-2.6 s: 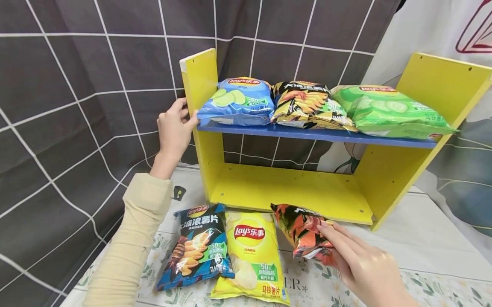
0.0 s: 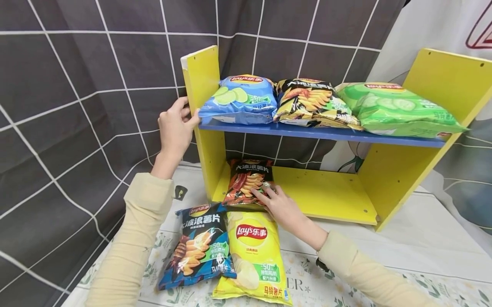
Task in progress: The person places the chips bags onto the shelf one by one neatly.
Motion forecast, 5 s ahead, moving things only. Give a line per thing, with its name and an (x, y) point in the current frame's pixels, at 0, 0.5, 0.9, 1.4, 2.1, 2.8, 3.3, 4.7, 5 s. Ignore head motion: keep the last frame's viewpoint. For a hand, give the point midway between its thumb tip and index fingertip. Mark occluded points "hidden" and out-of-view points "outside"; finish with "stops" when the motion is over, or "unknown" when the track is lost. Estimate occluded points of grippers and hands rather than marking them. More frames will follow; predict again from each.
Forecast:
yellow Lay's chips bag: (254, 255) (254, 255) (254, 255) (254, 255) (254, 255) (254, 255) (253, 254) (265, 264) (274, 259)
right hand: (260, 200) (258, 203) (258, 205) (255, 220) (256, 250) (247, 284) (253, 278) (273, 280) (297, 268)

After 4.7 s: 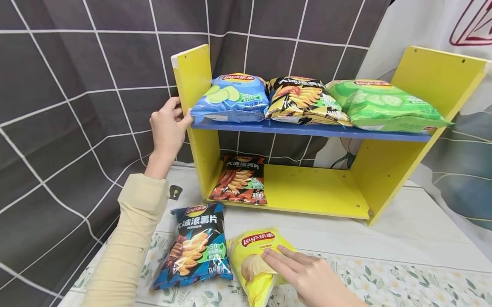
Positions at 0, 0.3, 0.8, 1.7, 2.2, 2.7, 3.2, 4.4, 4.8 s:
yellow Lay's chips bag: (260, 260) (268, 255) (291, 229) (295, 203) (292, 198) (291, 193) (288, 185) stops
right hand: (267, 276) (291, 263) (324, 238) (316, 212) (307, 210) (301, 206) (298, 200) (292, 200) (290, 202)

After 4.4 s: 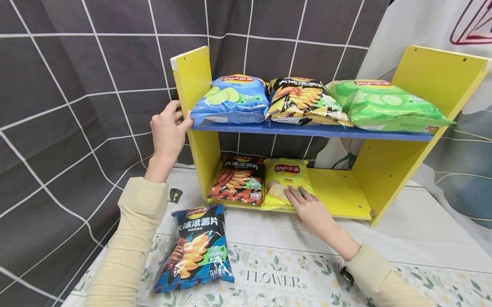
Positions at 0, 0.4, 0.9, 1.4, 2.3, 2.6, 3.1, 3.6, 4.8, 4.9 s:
blue and black chips bag: (195, 246) (195, 246) (195, 246) (195, 246) (202, 250) (202, 250) (202, 249) (206, 251) (274, 231) (285, 220)
right hand: (293, 201) (291, 203) (274, 205) (235, 231) (221, 265) (218, 270) (216, 258) (220, 254) (306, 234) (318, 225)

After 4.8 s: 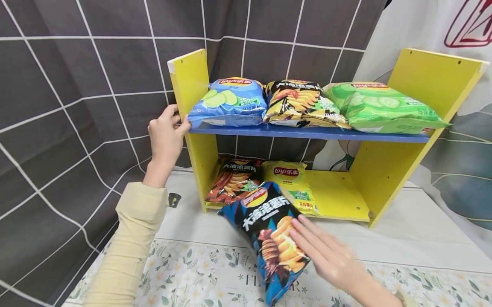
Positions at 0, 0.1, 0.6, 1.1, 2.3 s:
blue and black chips bag: (273, 234) (284, 223) (326, 190) (338, 187) (342, 190)
right hand: (306, 237) (318, 228) (358, 194) (367, 192) (361, 201)

